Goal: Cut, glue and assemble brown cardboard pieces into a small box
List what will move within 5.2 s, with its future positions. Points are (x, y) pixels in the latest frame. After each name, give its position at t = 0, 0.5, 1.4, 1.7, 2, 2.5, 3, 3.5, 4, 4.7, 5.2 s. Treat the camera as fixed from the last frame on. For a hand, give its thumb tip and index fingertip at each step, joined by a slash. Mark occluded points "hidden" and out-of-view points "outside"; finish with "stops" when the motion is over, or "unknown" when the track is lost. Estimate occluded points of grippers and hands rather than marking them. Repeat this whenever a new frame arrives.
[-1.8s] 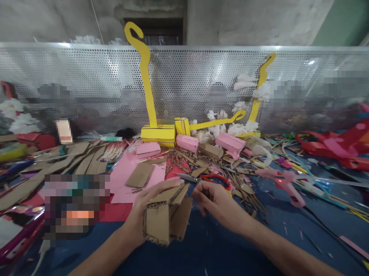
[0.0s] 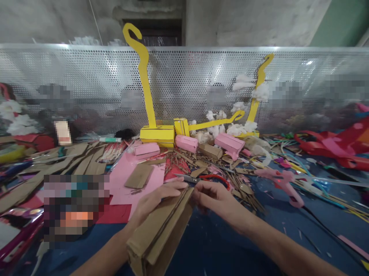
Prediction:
brown cardboard box: (161, 232) (168, 232) (169, 233) (151, 191) (153, 173) (160, 175) (165, 179) (163, 172) (167, 176) stops
small rounded cardboard piece: hidden hidden hidden hidden hidden hidden hidden (194, 196) (185, 201) (187, 203) (187, 205)
left hand: (172, 212)/(181, 197) (173, 208)/(184, 198) (174, 208)/(185, 200) (172, 194)/(176, 178) (169, 178)/(163, 168) (165, 174)/(165, 169) (169, 178)/(167, 171) (173, 190)/(177, 177) (183, 199)/(184, 207) (179, 199)/(181, 198) (181, 204)/(184, 206)
right hand: (190, 195)/(196, 203) (192, 193)/(200, 203) (192, 200)/(196, 209) (213, 166)/(215, 177) (225, 155)/(222, 157) (236, 188)/(242, 186) (225, 166)/(220, 163) (196, 188)/(199, 185) (186, 201)/(190, 199) (189, 202)/(193, 207) (194, 207)/(193, 211)

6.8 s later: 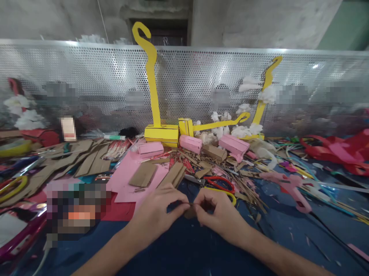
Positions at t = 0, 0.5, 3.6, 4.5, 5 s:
brown cardboard box: (174, 176) (172, 179) (174, 202) (174, 198) (173, 202)
small rounded cardboard piece: (190, 212) (187, 223) stops
pink hot glue gun: (290, 186) (290, 186) (215, 202) stops
left hand: (187, 204)/(189, 209) (175, 187)/(172, 171) (181, 209)/(182, 188) (181, 206)/(183, 187) (182, 211)/(182, 188)
right hand: (197, 211)/(197, 213) (208, 176)/(203, 176) (213, 202)/(215, 203) (213, 204)/(220, 209) (213, 205)/(219, 209)

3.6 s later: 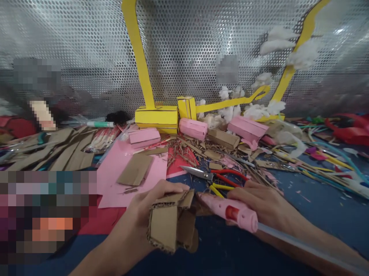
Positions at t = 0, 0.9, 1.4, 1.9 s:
right hand: (227, 210)/(229, 208) (226, 210)/(235, 214) (226, 212)/(234, 215) (229, 214)/(226, 209)

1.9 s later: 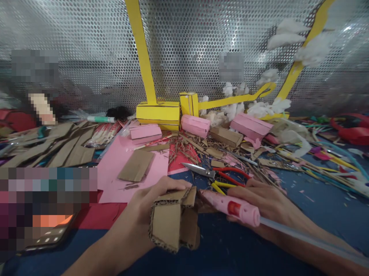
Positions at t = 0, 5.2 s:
pink hot glue gun: (234, 208) (272, 215)
right hand: (233, 212)/(229, 206) (257, 220)/(258, 217)

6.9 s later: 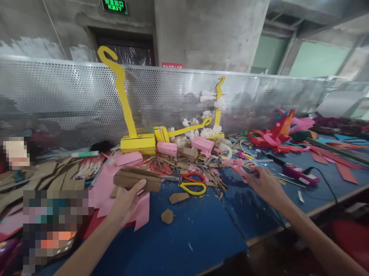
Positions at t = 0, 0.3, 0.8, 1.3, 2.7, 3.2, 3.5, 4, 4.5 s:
brown cardboard box: (137, 179) (136, 179) (131, 177) (138, 178) hidden hidden hidden (153, 188) (156, 193)
tapered cardboard strip: (179, 197) (179, 197) (173, 188) (170, 172) (175, 166) (173, 167) (171, 166) (168, 182) (166, 185)
right hand: (244, 173)/(249, 173) (183, 220)/(178, 215) (171, 187)/(175, 186) (175, 171)/(174, 175) (180, 165)/(182, 171) (181, 162)/(182, 170) (177, 164)/(178, 169) (171, 179)/(169, 181) (167, 183)/(165, 183)

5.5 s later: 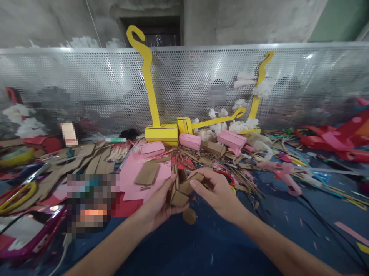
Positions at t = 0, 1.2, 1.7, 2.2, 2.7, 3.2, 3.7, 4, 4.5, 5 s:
brown cardboard box: (180, 186) (178, 183) (178, 184) (181, 193) (169, 203) (164, 197) (166, 195) (170, 198) stops
tapered cardboard strip: (190, 184) (191, 182) (190, 183) (180, 162) (177, 164) (171, 165) (168, 162) (173, 165) stops
red and yellow scissors: (228, 182) (228, 182) (228, 182) (228, 182) (228, 182) (209, 181) (214, 179) (209, 182) (204, 182) (203, 182)
left hand: (177, 177)/(188, 179) (182, 195)/(179, 173) (185, 194)/(181, 172) (170, 170)/(170, 166) (171, 173)/(181, 178) (166, 170)/(177, 177) (166, 171)/(174, 177) (167, 171)/(176, 180) (169, 174)/(177, 183) (168, 175)/(176, 184)
right hand: (192, 181)/(189, 183) (192, 181)/(195, 194) (193, 182)/(195, 195) (211, 164)/(200, 171) (202, 172)/(197, 174) (223, 184)/(214, 180) (217, 181)/(215, 175) (215, 183)/(208, 175) (212, 187)/(210, 188) (214, 189)/(212, 189)

